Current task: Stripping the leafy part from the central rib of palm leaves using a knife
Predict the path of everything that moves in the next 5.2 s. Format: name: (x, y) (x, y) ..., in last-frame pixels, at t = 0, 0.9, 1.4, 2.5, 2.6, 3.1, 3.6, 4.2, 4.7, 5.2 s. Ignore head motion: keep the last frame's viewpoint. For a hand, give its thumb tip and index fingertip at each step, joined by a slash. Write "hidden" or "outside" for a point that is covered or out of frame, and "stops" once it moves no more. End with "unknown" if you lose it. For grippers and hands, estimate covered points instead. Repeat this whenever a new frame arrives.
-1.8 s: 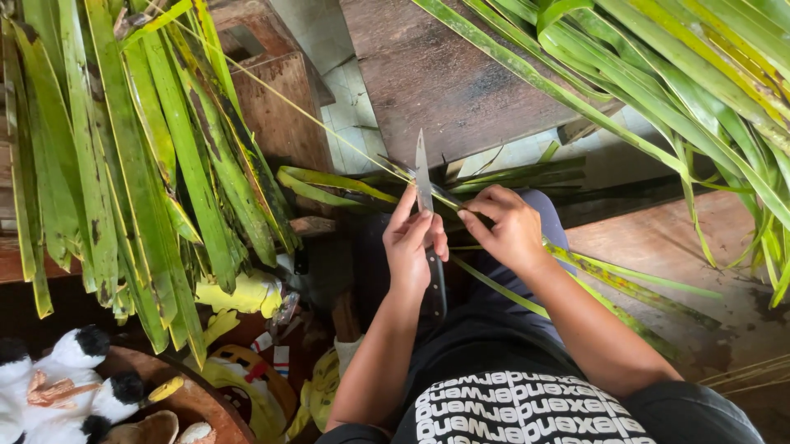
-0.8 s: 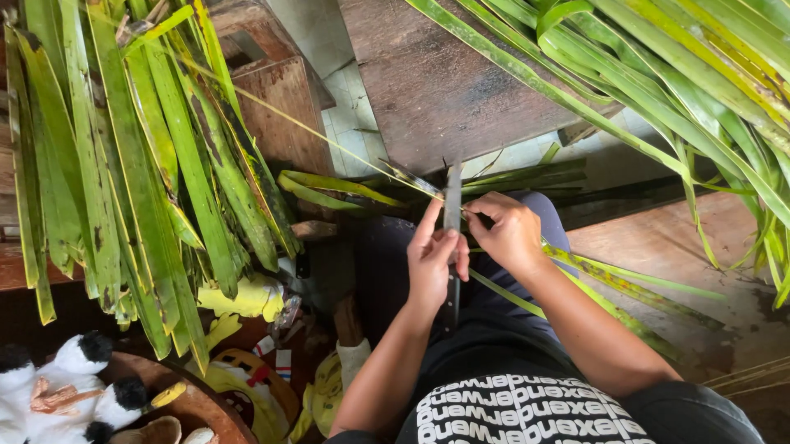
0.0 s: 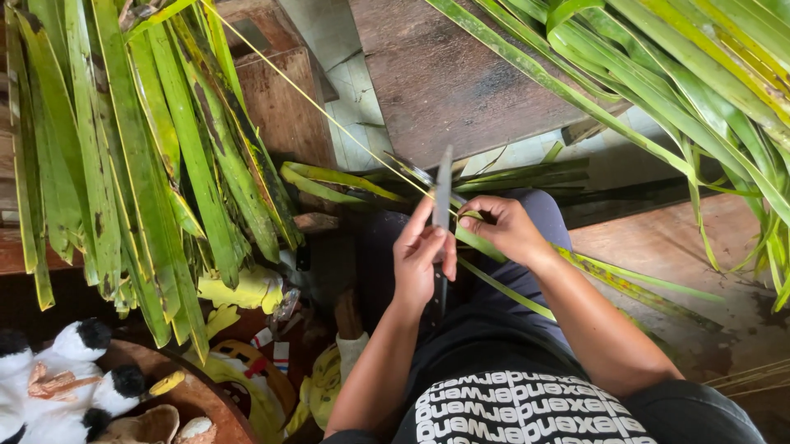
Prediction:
black-handled knife: (441, 231) (430, 222) (427, 223) (468, 238) (467, 239) (451, 232) (440, 224) (454, 232) stops
thin palm leaf rib: (331, 120) (300, 136) (323, 128) (553, 166) (584, 193) (577, 248) (548, 258) (532, 257) stops
left hand: (441, 230)/(428, 192) (428, 220)/(416, 186) (428, 218)/(413, 181) (468, 245)/(457, 206) (467, 243)/(452, 205) (454, 226)/(442, 191) (442, 221)/(435, 187) (454, 235)/(443, 188) (451, 228)/(444, 188) (452, 223)/(444, 189)
right hand: (463, 228)/(461, 222) (470, 220)/(468, 214) (471, 222)/(466, 213) (483, 190)/(490, 182) (480, 193)/(488, 187) (467, 208)/(460, 217) (463, 214)/(463, 201) (471, 211)/(465, 199) (468, 208)/(465, 203) (467, 206)/(461, 208)

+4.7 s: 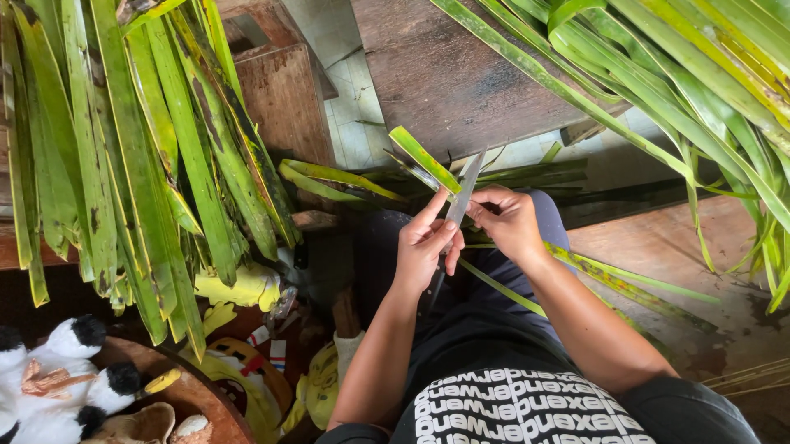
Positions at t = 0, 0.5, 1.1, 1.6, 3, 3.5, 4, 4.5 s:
black-handled knife: (451, 228) (449, 228) (432, 213) (441, 215) (424, 217) (430, 216) (432, 218) (462, 229)
thin palm leaf rib: (531, 257) (531, 260) (531, 265) (544, 266) (593, 276) (581, 279) (584, 264) (559, 257)
left hand: (452, 225)/(444, 185) (452, 220)/(445, 186) (434, 208)/(426, 177) (443, 211)/(407, 167) (422, 204)/(409, 174) (431, 212)/(394, 173) (435, 209)/(421, 170) (463, 227)/(456, 184)
right hand: (468, 205)/(465, 200) (467, 204)/(462, 206) (466, 214)/(468, 212) (477, 213)/(475, 200) (480, 214)/(482, 205) (477, 206)/(478, 197) (478, 214)/(475, 208) (478, 208)/(476, 197)

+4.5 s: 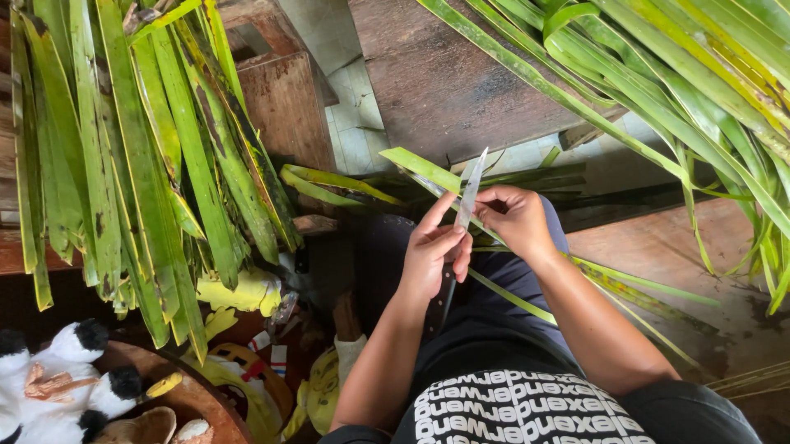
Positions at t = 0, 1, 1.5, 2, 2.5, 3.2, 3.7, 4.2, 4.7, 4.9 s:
black-handled knife: (459, 232) (438, 229) (448, 229) (438, 223) (439, 224) (440, 222) (423, 219) (397, 208) (463, 233) (458, 232)
thin palm leaf rib: (555, 259) (559, 267) (553, 270) (560, 268) (576, 272) (576, 272) (577, 275) (553, 265) stops
left hand: (460, 230)/(453, 188) (441, 216)/(430, 186) (453, 220)/(433, 181) (441, 216)/(397, 175) (443, 219)/(394, 174) (444, 218)/(404, 177) (424, 206)/(405, 175) (403, 208)/(364, 180) (467, 227)/(453, 183) (462, 225)/(454, 187)

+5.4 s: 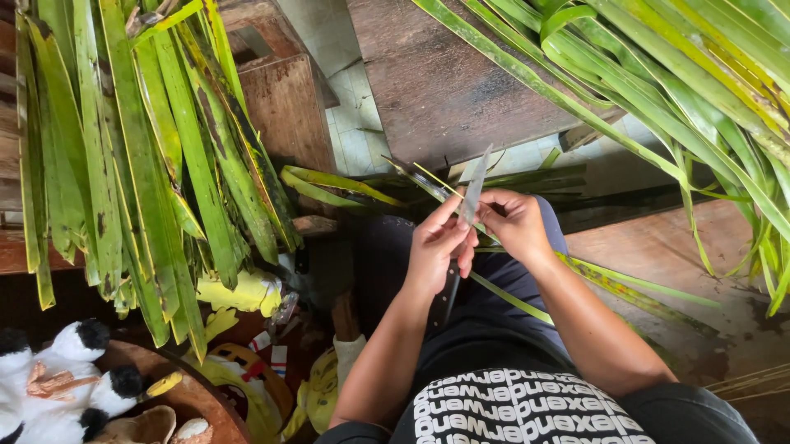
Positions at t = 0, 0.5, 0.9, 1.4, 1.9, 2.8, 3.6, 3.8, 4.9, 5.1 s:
black-handled knife: (463, 229) (445, 223) (425, 213) (453, 229) (461, 229) (444, 224) (463, 231) (447, 223) (451, 232) (442, 227)
left hand: (467, 225)/(460, 187) (446, 216)/(438, 185) (424, 205)/(413, 178) (458, 223)/(447, 184) (465, 227)/(453, 185) (449, 216)/(439, 184) (468, 223)/(457, 186) (450, 217)/(440, 186) (454, 222)/(431, 183) (443, 217)/(427, 186)

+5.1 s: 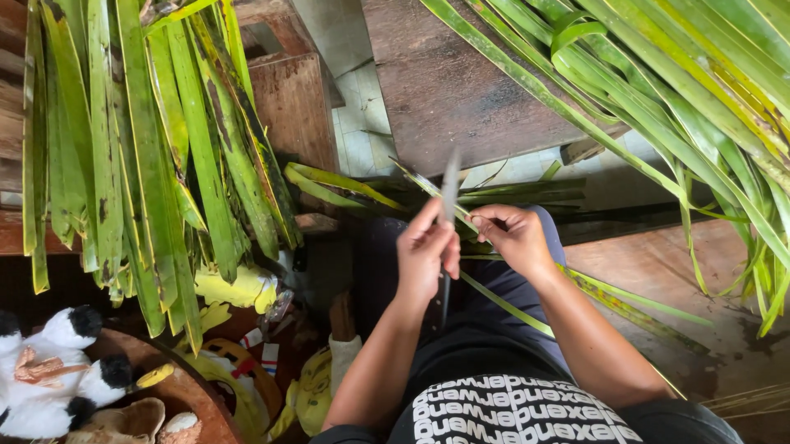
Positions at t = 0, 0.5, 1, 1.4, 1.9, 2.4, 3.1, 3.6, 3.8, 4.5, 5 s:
black-handled knife: (446, 234) (438, 231) (453, 239) (456, 237) (451, 227) (465, 236) (439, 224) (449, 232) (430, 224) (432, 222) (450, 229)
thin palm leaf rib: (553, 284) (538, 265) (528, 253) (530, 250) (524, 250) (524, 249) (526, 258) (525, 259) (525, 260) (567, 283) (556, 276)
left hand: (447, 225)/(433, 193) (438, 223)/(424, 193) (456, 239)/(448, 200) (459, 235)/(456, 195) (455, 217)/(445, 186) (470, 229)/(461, 194) (442, 211)/(431, 183) (456, 222)/(447, 192) (429, 208)/(417, 182) (432, 206)/(419, 182) (453, 221)/(437, 189)
right hand: (478, 222)/(472, 217) (472, 228)/(467, 220) (477, 218)/(471, 210) (475, 213)/(468, 204) (471, 206)/(466, 202) (478, 213)/(473, 205) (474, 216)/(470, 211) (474, 217)/(470, 212) (472, 221)/(467, 217) (472, 220)/(466, 215) (478, 217)/(473, 210)

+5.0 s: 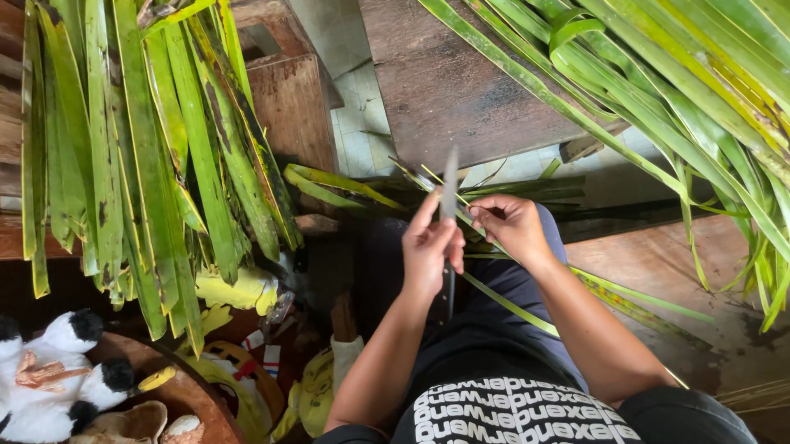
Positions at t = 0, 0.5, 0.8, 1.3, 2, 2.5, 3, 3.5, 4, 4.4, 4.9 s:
black-handled knife: (448, 228) (459, 233) (456, 232) (456, 233) (455, 231) (442, 229) (462, 238) (445, 227) (452, 234) (446, 234) (466, 243)
thin palm leaf rib: (555, 274) (557, 274) (564, 275) (576, 279) (576, 280) (588, 280) (570, 280) (564, 280) (563, 279) (553, 278) (565, 282)
left hand: (451, 220)/(435, 188) (464, 227)/(452, 191) (461, 225)/(449, 190) (459, 227)/(449, 195) (458, 225)/(445, 196) (441, 215)/(428, 189) (467, 232)/(451, 194) (447, 219)/(432, 189) (455, 226)/(431, 189) (448, 227)/(432, 194) (470, 237)/(459, 202)

